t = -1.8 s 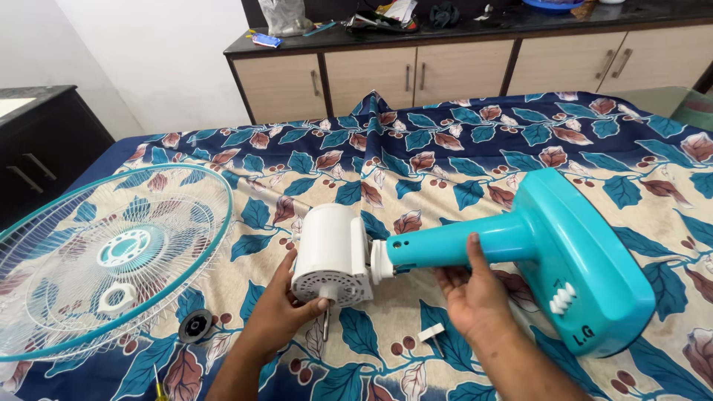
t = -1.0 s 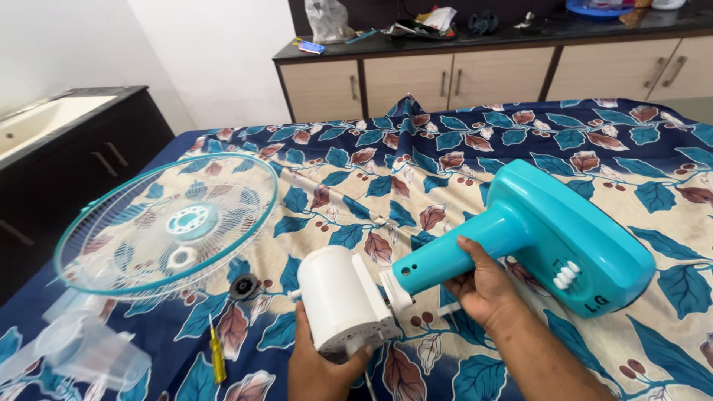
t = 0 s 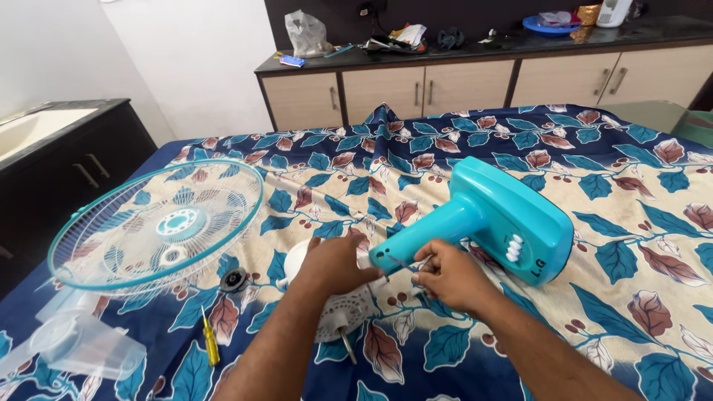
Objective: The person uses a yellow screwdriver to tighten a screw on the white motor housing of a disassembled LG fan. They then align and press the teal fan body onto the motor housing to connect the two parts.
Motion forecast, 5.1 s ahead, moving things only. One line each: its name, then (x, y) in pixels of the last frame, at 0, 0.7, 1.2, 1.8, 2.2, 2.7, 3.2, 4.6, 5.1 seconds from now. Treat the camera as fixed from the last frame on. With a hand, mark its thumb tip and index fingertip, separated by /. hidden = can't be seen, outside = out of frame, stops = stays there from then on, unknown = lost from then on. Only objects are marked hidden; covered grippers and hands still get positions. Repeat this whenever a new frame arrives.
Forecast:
metal bolt with teal wing head: (405, 264) (407, 228) (400, 227) (390, 232) (389, 234) (400, 232) (412, 231) (255, 307) (257, 309)
white plastic wing screw: (419, 290) (419, 290) (419, 290) (419, 290) (419, 290) (419, 290) (419, 290) (419, 291) (404, 230)
left hand: (381, 276)/(362, 240) (398, 280)/(372, 255) (396, 286)/(373, 248) (395, 284)/(372, 245) (395, 284)/(371, 245) (394, 283)/(372, 244) (396, 283)/(374, 248) (261, 311)/(244, 312) (333, 256)/(315, 232)
right hand: (413, 276)/(412, 265) (407, 223)/(409, 211) (396, 223)/(396, 206) (389, 239)/(391, 224) (388, 243)/(389, 231) (384, 253)/(384, 241) (419, 227)/(423, 216) (415, 300)/(410, 292) (398, 239)/(400, 229)

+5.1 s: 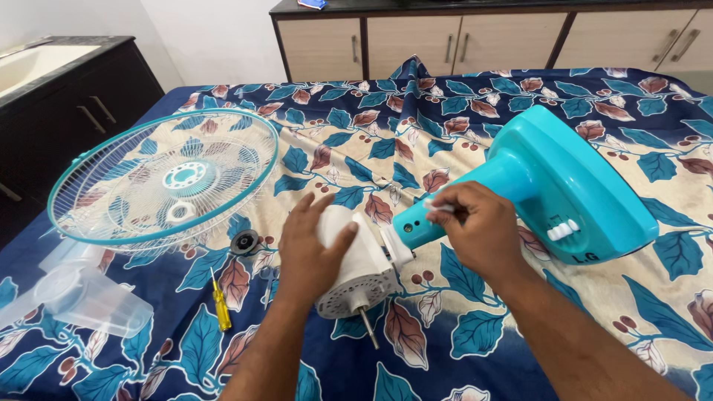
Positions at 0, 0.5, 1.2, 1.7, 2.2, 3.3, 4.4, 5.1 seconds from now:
teal fan body with white motor housing: (468, 194) (467, 192) (469, 193) (469, 192) (469, 196) (469, 193) (465, 200) (484, 188)
white plastic wing screw: (438, 206) (411, 217) (416, 218) (420, 219) (417, 220) (422, 214) (454, 200) (454, 200)
left hand: (353, 230)/(334, 202) (358, 237)/(346, 208) (355, 236)/(344, 210) (355, 236)/(343, 210) (354, 236)/(344, 208) (354, 236)/(343, 208) (294, 257)/(283, 259) (295, 220)/(331, 233)
right hand: (429, 216)/(433, 204) (425, 220)/(414, 213) (411, 242)/(410, 218) (411, 235)/(422, 216) (419, 254)/(429, 240) (410, 225)/(427, 220) (464, 220)/(469, 232) (465, 194)/(444, 198)

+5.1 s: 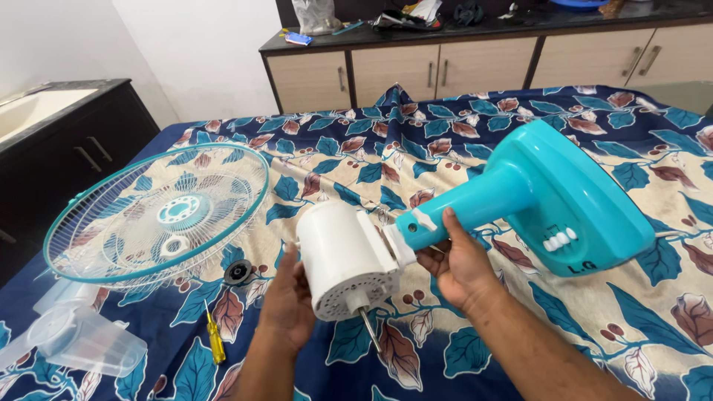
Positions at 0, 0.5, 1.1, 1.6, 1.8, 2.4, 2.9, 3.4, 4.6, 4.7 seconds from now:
white plastic wing screw: (423, 219) (423, 219) (426, 216) (429, 205) (429, 202) (428, 206) stops
left hand: (286, 246)/(323, 257) (320, 264)/(338, 256) (320, 260)/(340, 254) (326, 249)/(339, 262) (332, 245)/(334, 259) (346, 258)/(340, 249) (337, 266)/(335, 247) stops
right hand: (449, 212)/(431, 217) (447, 220)/(437, 226) (432, 246)/(423, 219) (413, 210)/(427, 222) (410, 212)/(429, 216) (418, 203)/(434, 226) (413, 227)/(431, 222) (425, 237)/(420, 210) (425, 245)/(433, 218) (426, 244)/(438, 220)

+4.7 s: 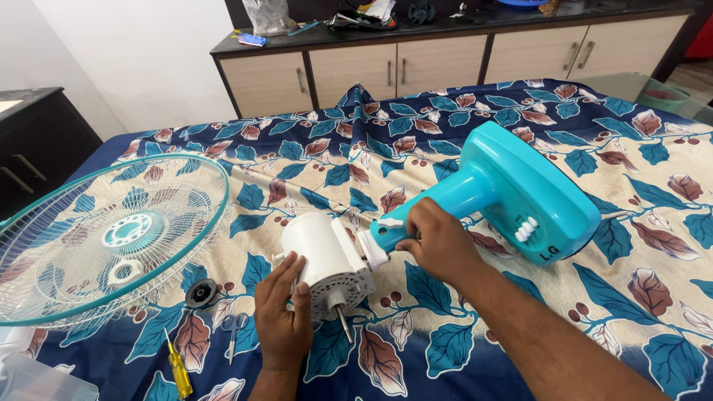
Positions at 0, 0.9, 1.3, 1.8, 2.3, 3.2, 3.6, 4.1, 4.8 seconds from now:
right hand: (395, 249)/(405, 223) (394, 252)/(403, 217) (393, 255)/(407, 233) (392, 257)/(407, 234) (390, 254)/(403, 237) (392, 257)/(410, 229) (392, 255)/(408, 238) (390, 256)/(407, 235) (390, 253)/(411, 245)

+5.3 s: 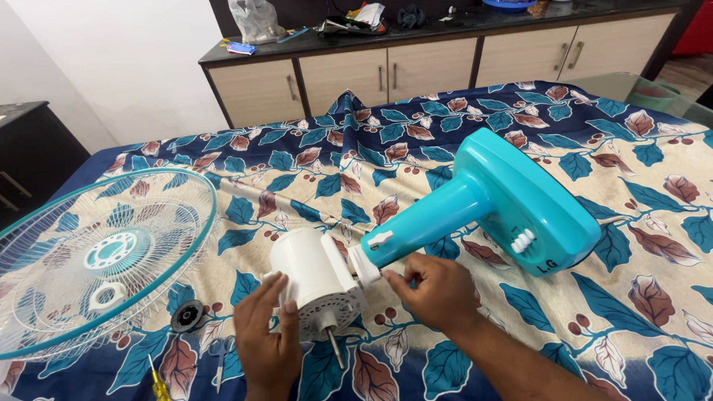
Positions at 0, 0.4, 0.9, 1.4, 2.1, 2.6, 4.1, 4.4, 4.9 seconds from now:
left hand: (291, 297)/(286, 278) (378, 260)/(376, 226) (390, 253)/(375, 232) (380, 258)/(383, 255) (366, 267)/(359, 229) (365, 270)/(360, 239) (346, 270)/(328, 215) (283, 284)/(275, 267) (280, 293)/(275, 281)
right hand: (385, 275)/(411, 281) (410, 268)/(443, 223) (409, 281)/(423, 227) (410, 279)/(422, 226) (411, 279)/(422, 226) (410, 280)/(420, 226) (416, 267)/(427, 229) (390, 257)/(379, 232) (387, 235)/(387, 209)

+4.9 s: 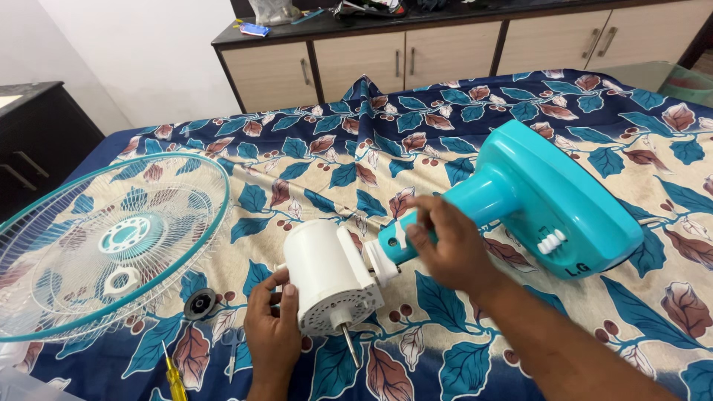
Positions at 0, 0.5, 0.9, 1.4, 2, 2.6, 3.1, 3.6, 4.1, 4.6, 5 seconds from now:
left hand: (290, 286)/(284, 273) (292, 283)/(288, 273) (292, 281)/(284, 271) (277, 265)/(286, 260) (273, 266)/(282, 272) (275, 265)/(281, 272) (278, 263)/(282, 270) stops
right hand: (402, 232)/(403, 205) (386, 248)/(394, 222) (394, 243)/(393, 223) (406, 277)/(384, 219) (420, 262)/(384, 211) (387, 256)/(409, 226) (402, 274)/(399, 222) (400, 269)/(405, 235) (399, 268)/(405, 230) (399, 269)/(400, 218) (402, 268)/(402, 215)

